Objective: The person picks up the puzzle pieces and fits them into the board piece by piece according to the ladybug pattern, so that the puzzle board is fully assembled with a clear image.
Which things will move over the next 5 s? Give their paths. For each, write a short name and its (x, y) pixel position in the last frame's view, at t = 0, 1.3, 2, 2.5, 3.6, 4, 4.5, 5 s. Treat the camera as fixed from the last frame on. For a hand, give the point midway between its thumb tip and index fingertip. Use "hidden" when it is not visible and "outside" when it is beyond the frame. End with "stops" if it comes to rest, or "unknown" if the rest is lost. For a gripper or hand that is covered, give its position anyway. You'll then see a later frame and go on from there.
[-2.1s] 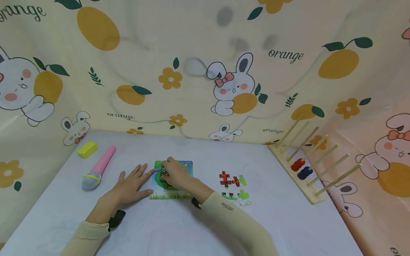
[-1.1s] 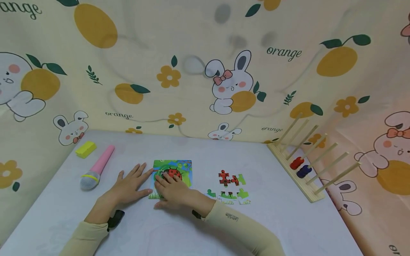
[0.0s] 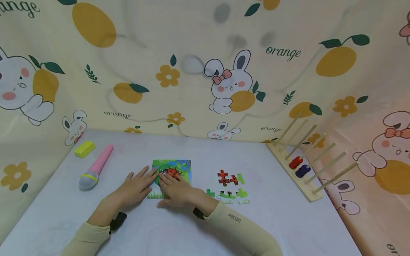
red ladybug-body puzzle piece: (223, 177) (223, 175) (225, 174) (209, 173) (169, 176) stops
right hand: (162, 191) (224, 176) (225, 177) (208, 171) (172, 175) (171, 177) stops

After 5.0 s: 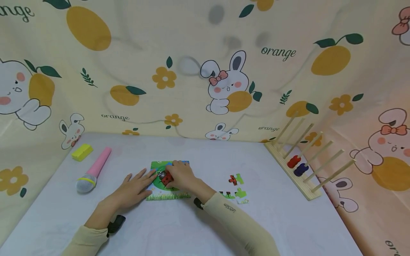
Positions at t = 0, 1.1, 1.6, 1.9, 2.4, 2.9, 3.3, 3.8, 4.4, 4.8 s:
right hand: (169, 180) (170, 180) (170, 180) (170, 183) (171, 184) (171, 191) (171, 190) (172, 188) (208, 186) (242, 180)

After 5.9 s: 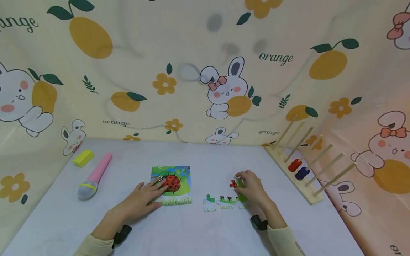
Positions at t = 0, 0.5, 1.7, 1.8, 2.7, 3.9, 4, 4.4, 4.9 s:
red and light-green puzzle piece: (237, 183) (237, 184) (189, 181) (186, 182) (179, 182) stops
right hand: (239, 182) (238, 185) (191, 178) (187, 178) (180, 184) stops

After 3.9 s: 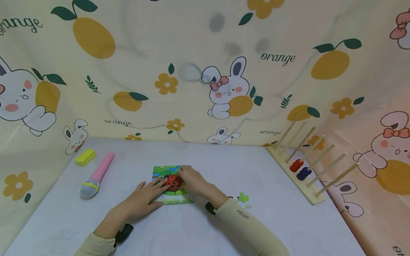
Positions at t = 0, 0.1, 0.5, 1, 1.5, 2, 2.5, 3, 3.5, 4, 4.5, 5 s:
right hand: (182, 184) (182, 184) (181, 183) (181, 183) (184, 183) (186, 196) (186, 195) (187, 195) (192, 191) (201, 188) (213, 202) (214, 203)

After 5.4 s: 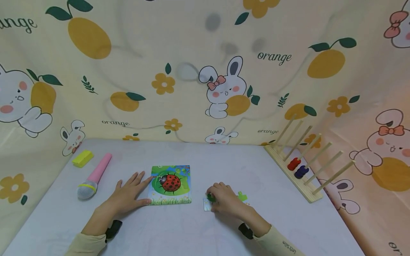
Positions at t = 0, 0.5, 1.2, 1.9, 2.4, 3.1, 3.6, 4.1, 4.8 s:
dark-green and white corner puzzle piece: (209, 202) (210, 202) (170, 192) (159, 193) (157, 194) stops
right hand: (213, 203) (213, 200) (172, 191) (161, 191) (157, 193) (159, 195) (159, 191) (159, 193) (161, 201)

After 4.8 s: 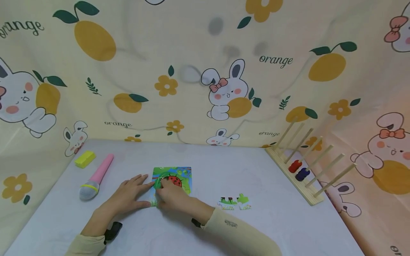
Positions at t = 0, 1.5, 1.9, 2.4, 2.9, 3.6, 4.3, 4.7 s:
ladybug-legs and grass puzzle piece: (227, 203) (227, 203) (227, 203) (227, 203) (226, 203) (216, 202) (174, 195) (171, 196)
left hand: (157, 193) (162, 197) stops
right hand: (162, 202) (166, 216) (211, 203) (232, 201) (233, 204) (224, 202) (181, 194) (175, 195)

